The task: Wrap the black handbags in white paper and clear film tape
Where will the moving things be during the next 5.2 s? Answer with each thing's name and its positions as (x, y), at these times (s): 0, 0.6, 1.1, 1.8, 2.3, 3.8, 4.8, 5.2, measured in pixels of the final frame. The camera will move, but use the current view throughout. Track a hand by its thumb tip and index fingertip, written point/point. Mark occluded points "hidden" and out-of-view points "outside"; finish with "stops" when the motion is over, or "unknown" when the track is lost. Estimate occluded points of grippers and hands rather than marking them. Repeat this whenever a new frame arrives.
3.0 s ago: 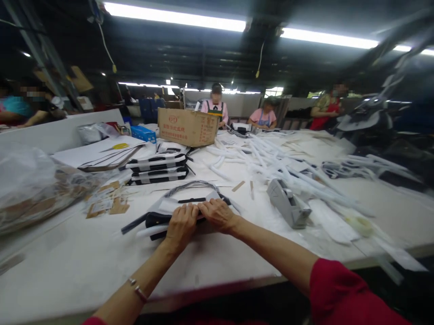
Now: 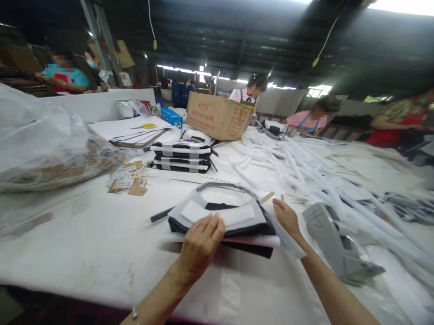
black handbag with white paper and foam padding: (220, 221) (222, 226) (214, 228) (212, 226) (212, 224) (214, 229) stops
translucent white paper strip: (286, 237) (232, 269) (224, 275) outside outside outside outside outside
left hand: (215, 232)/(224, 222) (222, 240)/(228, 230) (216, 248)/(220, 237) (215, 248)/(227, 238) (216, 249)/(227, 239) (237, 268)/(238, 250) (234, 263)/(235, 260) (233, 261)/(234, 259)
right hand: (280, 202)/(276, 199) (231, 203)/(237, 200) (230, 194)/(232, 193) (235, 205)/(234, 185) (241, 249)/(232, 249) (238, 268)/(234, 268) outside/(245, 317) outside/(238, 317)

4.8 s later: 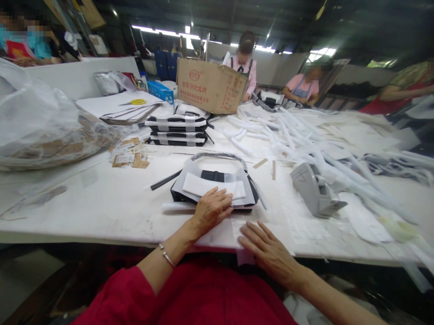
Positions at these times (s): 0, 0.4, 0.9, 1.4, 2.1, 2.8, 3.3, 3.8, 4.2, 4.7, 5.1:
translucent white paper strip: (244, 242) (246, 241) (240, 221) (230, 185) (236, 180) (239, 186) (242, 182) (250, 186) (248, 184) (235, 181) (225, 180)
piece of clear tape: hidden hidden hidden hidden hidden hidden hidden hidden (342, 200) (321, 205) (232, 188)
left hand: (232, 208)/(232, 206) (231, 207)/(232, 206) (230, 208)/(232, 209) (235, 204)/(231, 205) (231, 195)/(235, 191) (234, 204)/(235, 202) (234, 202)/(238, 197) (234, 201)/(238, 196) (234, 202)/(237, 196) (235, 203)/(237, 197) (237, 206)/(237, 196)
right hand: (256, 251)/(241, 240) (249, 243)/(235, 238) (245, 223)/(233, 224) (231, 190)/(235, 193) (231, 189)/(234, 191) (229, 186)/(232, 187) (295, 171)/(294, 175) (329, 186)/(330, 194) (349, 199)/(349, 204) (323, 203)/(325, 212) (234, 190)/(238, 188)

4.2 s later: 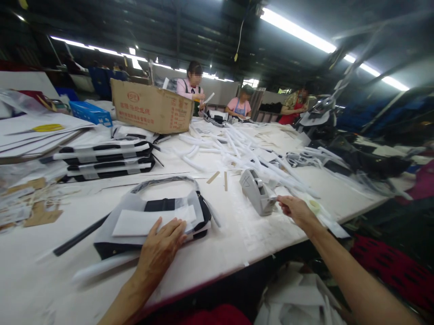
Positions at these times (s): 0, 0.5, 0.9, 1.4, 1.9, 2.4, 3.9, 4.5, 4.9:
black handbag with white paper and foam padding: (155, 221) (158, 219) (158, 221) (159, 221) (158, 221) (158, 221) (160, 227) stops
translucent white paper strip: (182, 215) (181, 215) (180, 217) (180, 217) (177, 212) (177, 206) (182, 210) (183, 213) (183, 214)
piece of clear tape: (273, 199) (260, 208) (179, 218) (182, 216) hidden hidden hidden hidden hidden
left hand: (182, 234)/(186, 225) (184, 235)/(186, 226) (187, 237)/(186, 225) (186, 235)/(185, 224) (186, 236)/(185, 225) (185, 237)/(187, 225) (127, 249)/(132, 242) (124, 295)/(129, 259) (130, 273)/(131, 263)
right hand: (277, 197)/(278, 201) (260, 207)/(264, 214) (181, 220)/(186, 216) (183, 220)/(180, 210) (180, 197)/(178, 186) (161, 238)/(154, 214) (162, 259)/(148, 241) (155, 264)/(148, 244) (161, 257)/(145, 245)

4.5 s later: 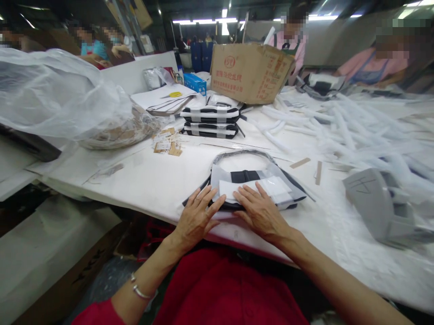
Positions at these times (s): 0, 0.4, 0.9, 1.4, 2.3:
black handbag with white paper and foam padding: (247, 188) (246, 188) (247, 189) (249, 190) (244, 177)
left hand: (216, 218)/(224, 198) (220, 207)/(222, 200) (221, 211)/(229, 199) (222, 207)/(228, 198) (226, 187)/(235, 180)
right hand: (237, 211)/(234, 195) (241, 209)/(231, 194) (242, 207)/(230, 197) (232, 219)/(232, 194) (237, 192)/(233, 182)

